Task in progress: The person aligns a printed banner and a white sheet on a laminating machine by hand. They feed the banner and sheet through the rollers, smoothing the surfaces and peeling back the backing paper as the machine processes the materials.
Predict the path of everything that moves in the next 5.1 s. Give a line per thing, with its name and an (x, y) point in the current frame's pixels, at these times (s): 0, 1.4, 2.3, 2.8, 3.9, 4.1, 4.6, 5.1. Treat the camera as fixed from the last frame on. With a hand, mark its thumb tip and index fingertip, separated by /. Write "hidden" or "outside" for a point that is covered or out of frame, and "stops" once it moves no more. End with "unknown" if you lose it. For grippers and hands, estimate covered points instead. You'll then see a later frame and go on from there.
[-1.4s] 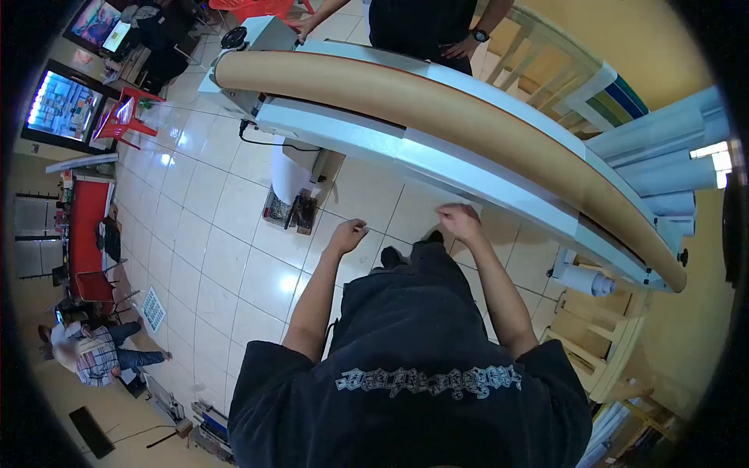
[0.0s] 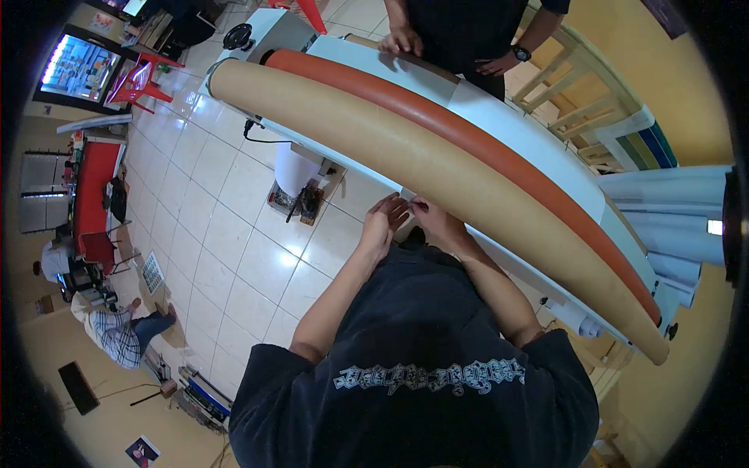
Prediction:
right hand: (411, 203)/(415, 193) (402, 205)/(403, 197) (408, 199)/(407, 191) (407, 190)/(405, 183) (408, 182)/(406, 175) (409, 182)/(405, 174) (406, 208)/(400, 202) (404, 211)/(399, 204)

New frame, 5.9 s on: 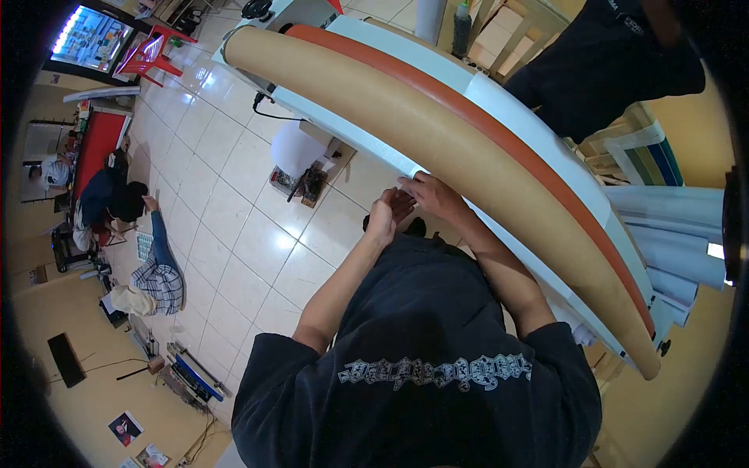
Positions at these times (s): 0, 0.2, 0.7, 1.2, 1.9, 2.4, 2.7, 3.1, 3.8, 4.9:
white laminating sheet with backing paper: (538, 144) (538, 143) (538, 143) (541, 144) (559, 141) (558, 130) (554, 125) (548, 132) (541, 144) (491, 199)
left hand: (392, 188)/(406, 191) (390, 187)/(406, 190) (397, 186)/(409, 189) (407, 184)/(415, 185) (434, 184)/(430, 171) (438, 139)/(430, 117) (441, 132)/(440, 119) (425, 166)/(420, 157) (444, 183)/(450, 160) (427, 170)/(438, 167)
right hand: (412, 191)/(402, 181) (412, 195)/(402, 184) (412, 187)/(414, 183) (417, 182)/(421, 175) (462, 133)/(464, 124) (449, 112)/(446, 106) (449, 110)/(446, 105) (451, 113)/(450, 107) (448, 124)/(453, 114) (486, 203)/(493, 190)

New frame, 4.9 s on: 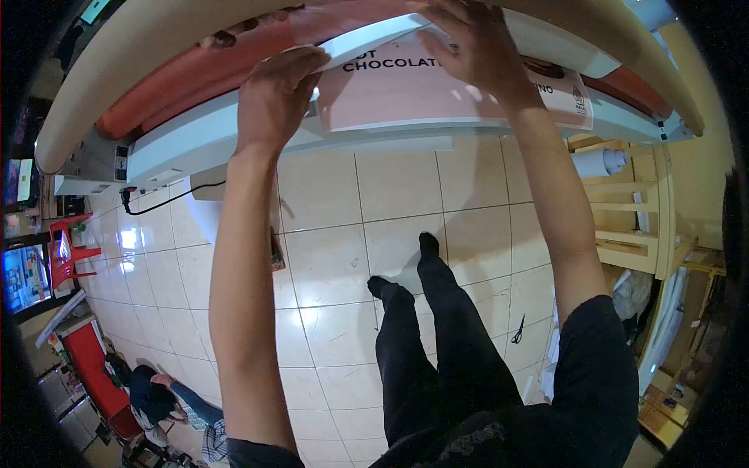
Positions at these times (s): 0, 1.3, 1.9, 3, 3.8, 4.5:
white laminating sheet with backing paper: (427, 26) (501, 30) (528, 39) (535, 41) (504, 62) (495, 85)
left hand: (314, 73)/(323, 53) (408, 55)/(413, 38) (490, 45)/(495, 37) (518, 45)/(521, 41) (374, 88)/(386, 74) (378, 123)/(381, 114)
right hand: (426, 40)/(417, 15) (539, 24)/(542, 7) (567, 41)/(567, 29) (593, 51)/(598, 38) (593, 104)/(596, 94) (591, 128)/(590, 121)

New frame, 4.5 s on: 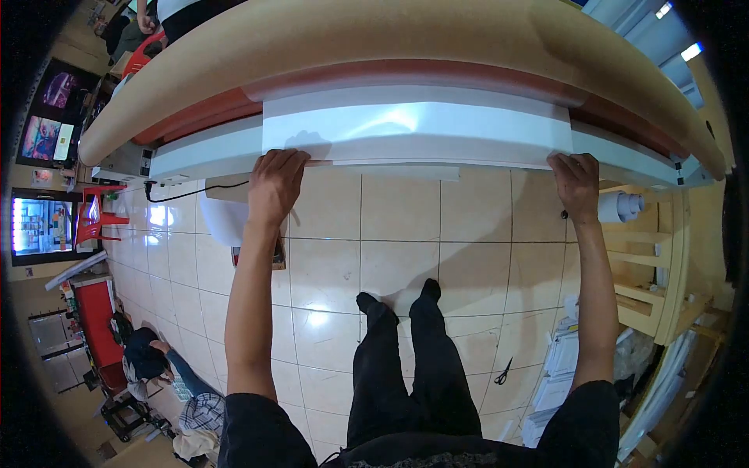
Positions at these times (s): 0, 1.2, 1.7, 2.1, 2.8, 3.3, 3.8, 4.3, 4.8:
white laminating sheet with backing paper: (415, 124) (415, 129) (425, 130) (422, 131) (412, 123) (419, 111) (411, 103) (417, 99) (416, 97)
left hand: (300, 163)/(303, 156) (408, 125)/(393, 102) (404, 122)/(392, 96) (292, 121)/(274, 104) (262, 136)/(251, 112) (268, 131)/(260, 115) (364, 130)/(367, 103) (379, 117)/(380, 100) (390, 113)/(385, 93)
right hand: (557, 167)/(554, 158) (425, 128)/(422, 106) (471, 129)/(486, 108) (561, 130)/(579, 127) (576, 145)/(575, 146) (542, 137)/(550, 114) (471, 124)/(477, 108) (471, 116)/(471, 105) (467, 116)/(464, 102)

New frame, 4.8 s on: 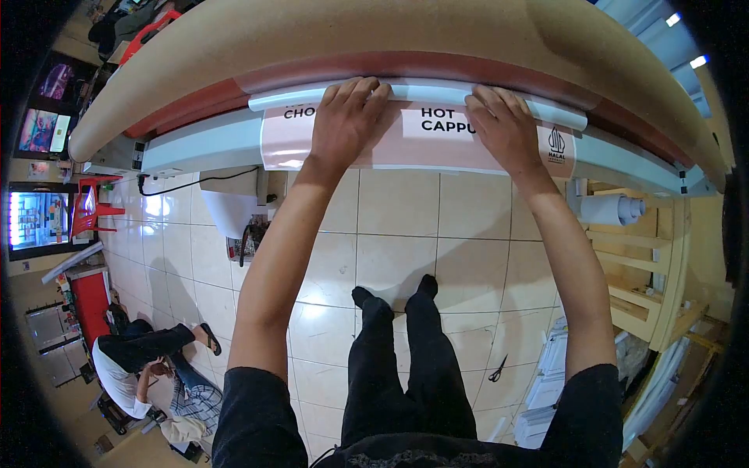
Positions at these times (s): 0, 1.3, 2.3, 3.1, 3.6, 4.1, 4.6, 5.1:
left hand: (392, 109)/(388, 88) (392, 107)/(388, 86) (262, 114)/(257, 105) (225, 122)/(219, 118) (246, 116)/(233, 110) (247, 124)/(217, 116) (249, 126)/(217, 115) unknown
right hand: (475, 115)/(472, 100) (468, 109)/(463, 94) (559, 123)/(565, 110) (606, 147)/(609, 141) (594, 139)/(605, 138) (588, 148)/(605, 139) (587, 148)/(605, 139) (584, 146)/(600, 136)

